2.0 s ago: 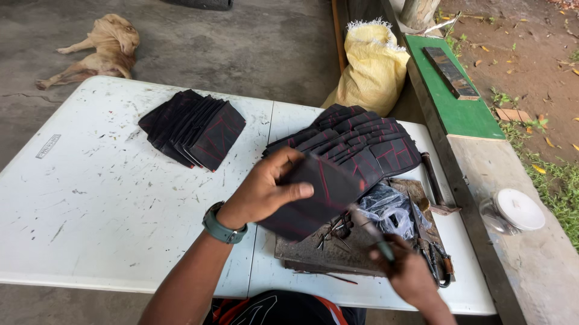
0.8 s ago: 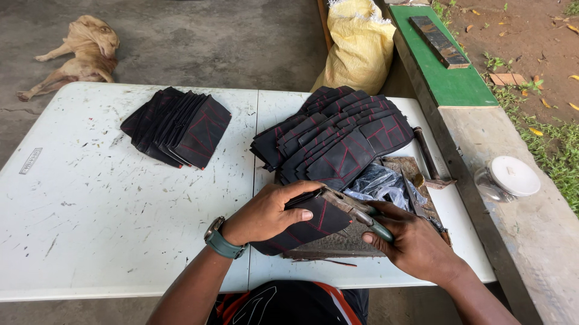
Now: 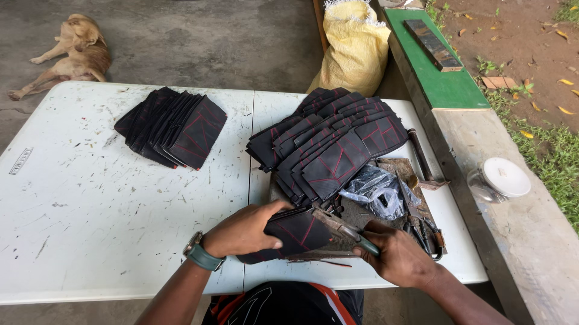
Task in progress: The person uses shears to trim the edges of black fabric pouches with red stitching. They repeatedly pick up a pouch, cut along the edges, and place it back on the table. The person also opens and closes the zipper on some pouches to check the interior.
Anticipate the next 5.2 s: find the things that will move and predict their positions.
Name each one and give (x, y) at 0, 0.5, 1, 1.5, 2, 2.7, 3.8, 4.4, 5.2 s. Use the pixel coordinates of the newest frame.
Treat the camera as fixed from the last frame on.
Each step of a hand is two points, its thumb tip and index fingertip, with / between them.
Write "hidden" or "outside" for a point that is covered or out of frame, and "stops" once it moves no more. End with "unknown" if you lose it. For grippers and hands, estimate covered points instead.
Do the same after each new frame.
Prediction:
black pouch with red stitching: (289, 235) (249, 165) (258, 144) (289, 177) (308, 219) (303, 213) (312, 226) (319, 243) (302, 236)
green-handled pliers: (347, 232) (328, 220) (352, 224) stops
large black-handled shears: (414, 221) (414, 221) (414, 221) (414, 221) (402, 222) (435, 233) (377, 235) (366, 235) (397, 193)
left hand: (280, 244)/(291, 211) (250, 177)/(239, 155) (260, 159)/(250, 150) (245, 174)/(234, 151) (313, 208)/(315, 196) (308, 197)/(303, 196) (314, 212)/(315, 207) (325, 228)/(329, 219) (329, 217)/(334, 190)
right hand: (356, 251)/(363, 246) (335, 245)/(344, 220) (330, 287)/(356, 251) (336, 192)/(345, 181) (403, 209)/(402, 201) (422, 252)/(440, 249) (383, 249)/(395, 244) (376, 252)/(385, 237) (349, 225)/(356, 212)

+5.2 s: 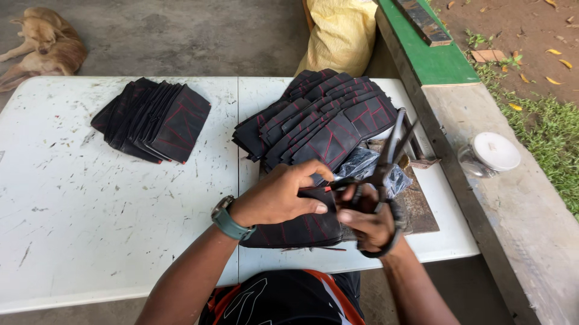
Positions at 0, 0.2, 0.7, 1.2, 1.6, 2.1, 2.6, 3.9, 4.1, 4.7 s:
black pouch with red stitching: (294, 226) (308, 177) (280, 148) (301, 172) (302, 186) (314, 190) (302, 191) (263, 129) (264, 130) (281, 149)
large black-handled shears: (382, 176) (390, 164) (369, 183) (373, 173) (390, 152) (361, 182) (352, 185) (325, 210) (325, 211) (330, 211)
left hand: (320, 206)/(324, 178) (308, 173)/(300, 161) (286, 173)/(281, 148) (296, 202)/(295, 172) (298, 211)/(298, 181) (297, 200)/(290, 192) (292, 201)/(291, 190) (275, 159)/(270, 135) (275, 159)/(270, 135) (288, 176)/(285, 155)
right hand: (341, 213)/(347, 199) (346, 177)/(365, 174) (325, 195)/(338, 189) (326, 194)/(342, 187) (337, 170)/(354, 162) (316, 200)/(327, 195) (310, 201)/(320, 192) (315, 229)/(327, 244) (314, 230)/(324, 244) (315, 227)/(322, 238)

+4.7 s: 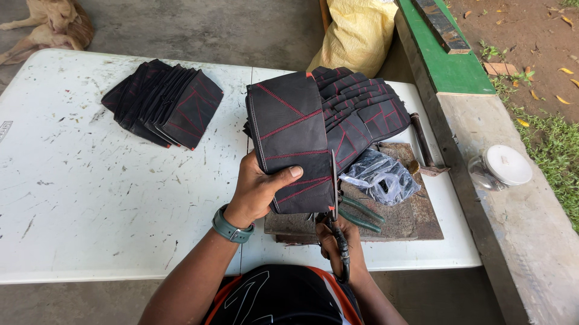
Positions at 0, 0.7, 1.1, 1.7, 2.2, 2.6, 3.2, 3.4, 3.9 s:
black pouch with red stitching: (292, 143) (286, 149) (308, 189) (318, 182) (313, 207) (306, 210) (312, 220) (311, 222) (301, 219)
large black-handled shears: (336, 209) (345, 203) (376, 187) (389, 176) (379, 181) (382, 200) (362, 219) (362, 220) (391, 195)
left hand: (298, 171)/(296, 149) (292, 179)/(293, 160) (304, 217)/(311, 199) (322, 210)/(318, 178) (317, 185)/(314, 187) (308, 188)/(312, 183) (317, 209)/(322, 198) (319, 210)/(322, 199) (325, 195)/(321, 189)
right hand: (318, 225)/(324, 236) (327, 223)/(334, 233) (344, 207)/(346, 199) (347, 192)/(362, 177) (345, 203)/(358, 195) (349, 212)/(366, 210) (368, 237)/(382, 219) (370, 238)/(386, 226) (360, 228)/(369, 217)

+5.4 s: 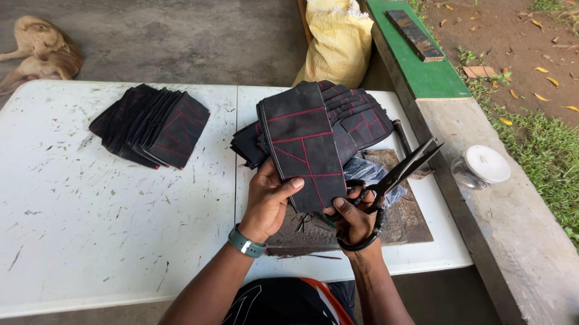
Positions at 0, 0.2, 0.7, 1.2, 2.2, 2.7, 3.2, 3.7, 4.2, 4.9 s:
black pouch with red stitching: (301, 147) (288, 154) (256, 137) (258, 134) (272, 153) (278, 160) (284, 166) (276, 161) (277, 162) (280, 168)
large black-handled shears: (382, 189) (371, 190) (324, 217) (322, 220) (325, 219) stops
left hand: (299, 182)/(294, 161) (308, 186)/(302, 161) (276, 172)/(273, 153) (277, 169)/(272, 152) (287, 188)/(284, 174) (294, 195)/(293, 181) (297, 201)/(298, 185) (292, 195)/(291, 184) (290, 196)/(291, 185) (293, 203)/(295, 190)
right hand: (337, 200)/(350, 194) (331, 205)/(340, 202) (309, 237)/(317, 236) (306, 239)/(314, 244) (308, 234)/(313, 241) (310, 230)/(313, 231) (312, 230)/(319, 236) (311, 236)/(314, 238) (311, 235)/(317, 245) (313, 237)/(316, 239)

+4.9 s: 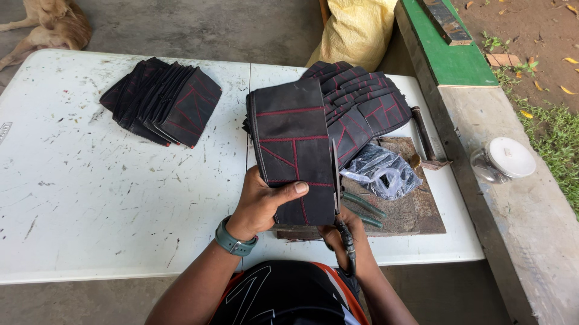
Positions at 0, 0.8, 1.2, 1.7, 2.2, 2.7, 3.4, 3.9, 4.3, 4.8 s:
black pouch with red stitching: (293, 152) (293, 154) (293, 162) (303, 190) (315, 205) (313, 210) (310, 222) (310, 210) (304, 198) (295, 191)
large black-handled shears: (337, 206) (334, 208) (340, 199) (381, 181) (400, 175) (396, 182) (393, 178) (393, 181) (384, 193) (358, 203)
left hand: (305, 188)/(308, 176) (301, 189)/(306, 170) (300, 197)/(303, 179) (303, 219)/(305, 205) (305, 226)/(308, 213) (312, 195)/(307, 191) (309, 190)/(307, 184) (311, 195)/(308, 191) (299, 190)/(295, 186) (290, 190)/(287, 185)
right hand: (322, 224)/(325, 227) (316, 226)/(319, 232) (323, 213)/(322, 219) (340, 201)/(349, 191) (356, 191)/(364, 185) (349, 193)/(363, 186) (345, 188)/(358, 181) (345, 195)/(361, 186) (350, 203)/(362, 192) (369, 217)/(383, 187)

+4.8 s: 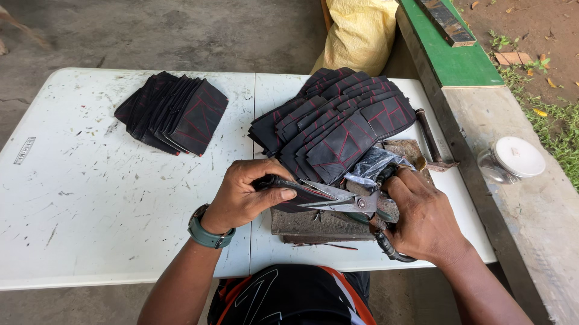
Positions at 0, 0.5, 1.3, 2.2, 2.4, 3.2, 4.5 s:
black pouch with red stitching: (299, 195) (293, 199) (297, 202) (296, 189) (303, 197) (276, 166) (263, 219)
large black-handled shears: (363, 205) (363, 208) (366, 213) (357, 191) (364, 190) (392, 173) (384, 201)
left hand: (294, 194)/(291, 189) (292, 196)/(289, 191) (293, 197)/(289, 191) (289, 168)/(288, 149) (299, 184)/(299, 173) (235, 138)/(257, 133) (264, 177)/(328, 199)
right hand: (374, 219)/(386, 189) (377, 225)/(392, 203) (383, 223)/(395, 211) (325, 220)/(332, 209) (325, 219)/(334, 210) (354, 190)/(358, 184) (356, 211)/(355, 208)

